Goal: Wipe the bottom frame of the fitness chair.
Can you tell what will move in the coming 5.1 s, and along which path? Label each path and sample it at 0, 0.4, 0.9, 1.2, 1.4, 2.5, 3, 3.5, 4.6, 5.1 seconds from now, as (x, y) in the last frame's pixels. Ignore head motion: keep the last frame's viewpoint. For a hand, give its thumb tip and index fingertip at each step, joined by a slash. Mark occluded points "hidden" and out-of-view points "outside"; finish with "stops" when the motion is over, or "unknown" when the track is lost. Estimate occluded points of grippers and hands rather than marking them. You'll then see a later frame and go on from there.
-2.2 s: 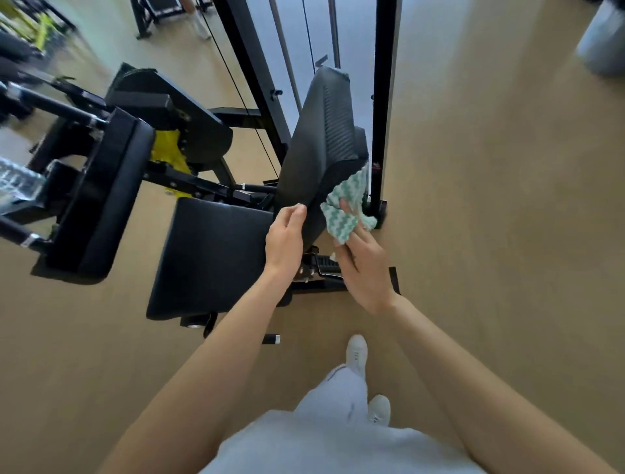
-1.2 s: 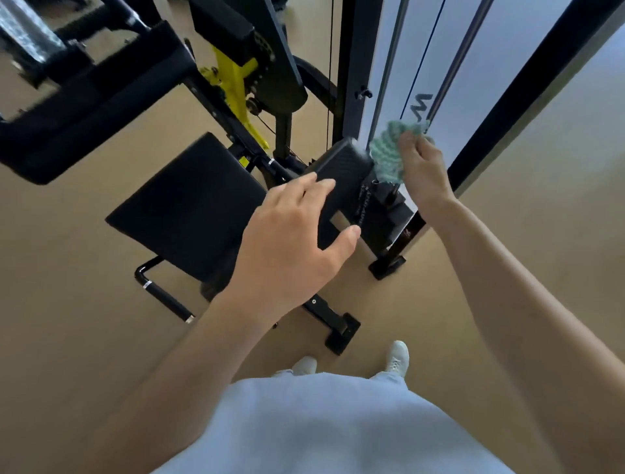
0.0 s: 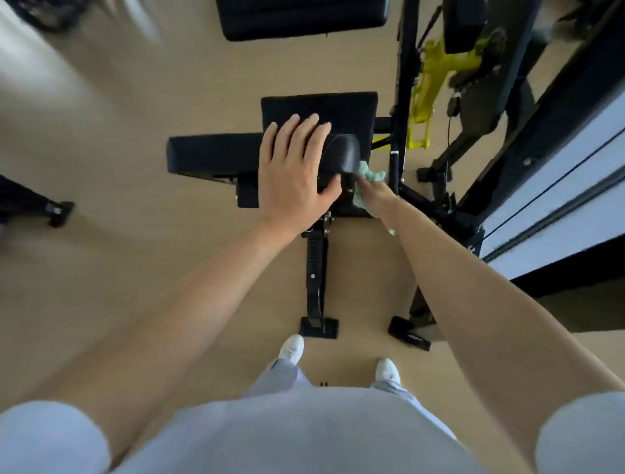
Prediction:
green and white zigzag cleaning cloth: (366, 184) (387, 209) (352, 201) (348, 201) (354, 194) (360, 231) (349, 206) (353, 197) (329, 205) (334, 215)
left hand: (332, 170)/(318, 123) (317, 236)/(283, 221) (309, 198)/(270, 199) (308, 198)/(273, 199) (309, 201)/(274, 201) (310, 206)/(276, 199) (312, 200)/(279, 195) (312, 200)/(279, 196) (311, 201)/(276, 197) (313, 202)/(285, 203)
right hand: (359, 175)/(361, 186) (389, 181)/(406, 179) (360, 165)/(340, 190) (356, 171)/(346, 182) (355, 175)/(349, 190) (372, 205)/(364, 216) (352, 186)/(348, 195) (341, 200)/(345, 198) (321, 198)/(328, 200) (337, 208)/(350, 208)

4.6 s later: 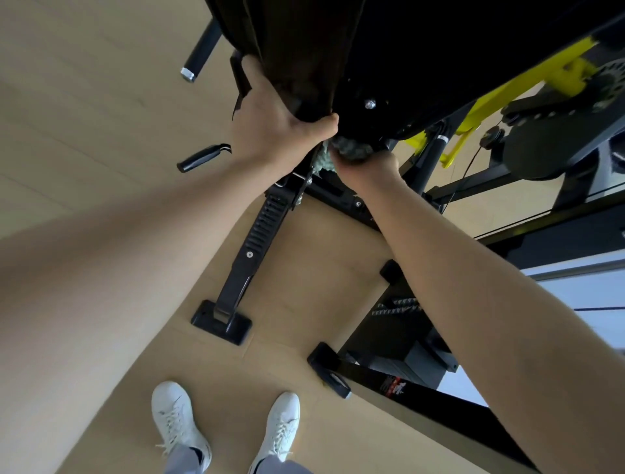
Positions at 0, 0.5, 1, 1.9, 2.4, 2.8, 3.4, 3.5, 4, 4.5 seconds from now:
green and white zigzag cleaning cloth: (344, 150) (355, 167) (405, 80) outside hidden outside (126, 37) (170, 79) (233, 139) (247, 94)
left hand: (332, 111)/(265, 65) (340, 112)/(276, 92) (347, 103)/(269, 75) unknown
right hand: (340, 128)/(343, 144) (373, 152)/(385, 169) (485, 109)/(425, 113) unknown

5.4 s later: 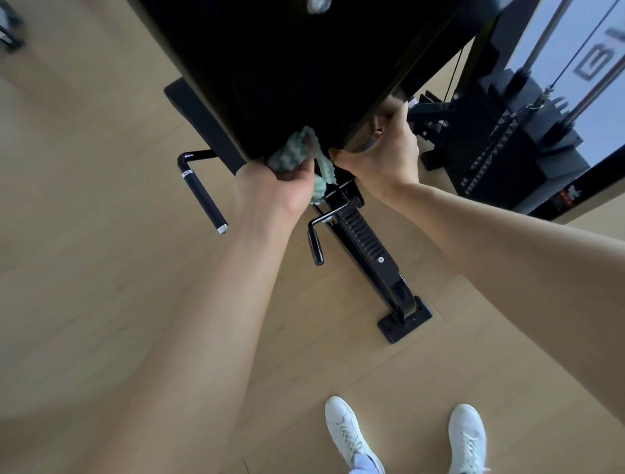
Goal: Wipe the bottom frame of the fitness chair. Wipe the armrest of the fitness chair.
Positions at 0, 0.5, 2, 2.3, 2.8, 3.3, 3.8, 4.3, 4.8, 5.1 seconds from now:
green and white zigzag cleaning cloth: (301, 156) (304, 141) hidden hidden outside outside hidden outside (168, 2) (197, 53)
right hand: (323, 149)/(373, 107) (350, 112)/(439, 45) unknown

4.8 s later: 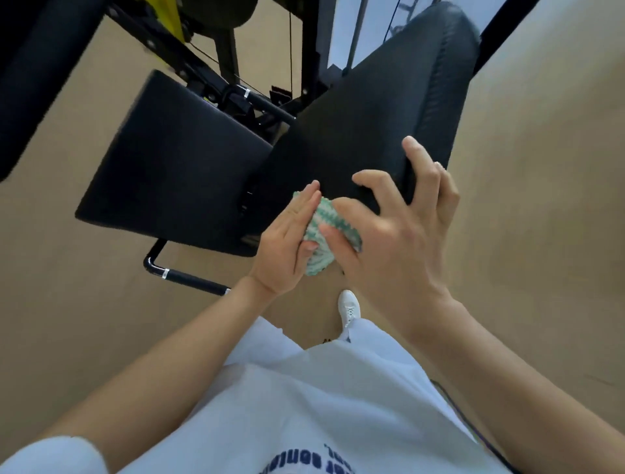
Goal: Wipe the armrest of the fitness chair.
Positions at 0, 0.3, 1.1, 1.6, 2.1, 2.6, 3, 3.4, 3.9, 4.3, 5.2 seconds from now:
green and white zigzag cleaning cloth: (324, 231) (289, 225) (267, 189) (256, 204) (250, 181) (252, 264) (257, 268) (241, 245) (249, 249) (214, 244) (178, 259)
left hand: (315, 229)/(311, 193) (293, 234)/(288, 192) (259, 243)/(254, 208) (239, 234)/(248, 226) (231, 248)/(241, 227) (174, 282)/(181, 278) (163, 290)/(170, 275) (172, 275)/(180, 266) (161, 283)/(178, 266) (148, 269)/(161, 263) (170, 252)/(173, 250)
right hand: (339, 204)/(350, 207) (320, 212)/(318, 227) (258, 226)/(260, 191) (241, 234)/(245, 205) (253, 213)/(250, 184) (254, 274)/(259, 260) (264, 261)/(266, 264) (225, 242)/(245, 244) (252, 251)/(255, 243) (216, 236)/(213, 233) (181, 273)/(180, 257)

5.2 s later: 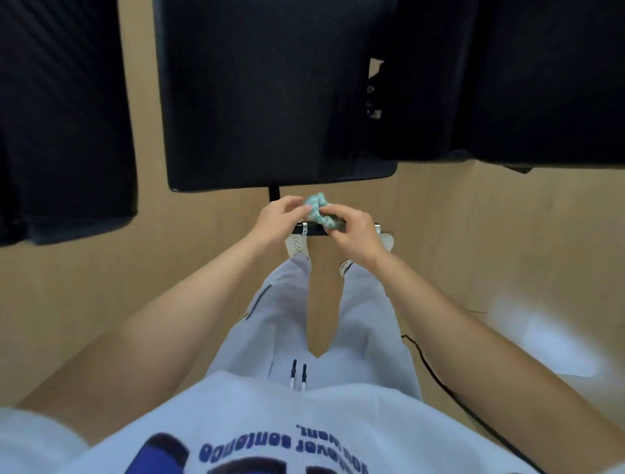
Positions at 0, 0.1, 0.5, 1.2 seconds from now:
green and white zigzag cleaning cloth: (321, 212) (321, 222) (326, 232) (332, 239)
left hand: (310, 207)/(305, 200) (316, 207)/(313, 209) (328, 228)/(333, 224) (290, 253)/(298, 253)
right hand: (335, 230)/(323, 209) (327, 243)/(319, 218) (340, 232)/(337, 228) (367, 259)/(363, 257)

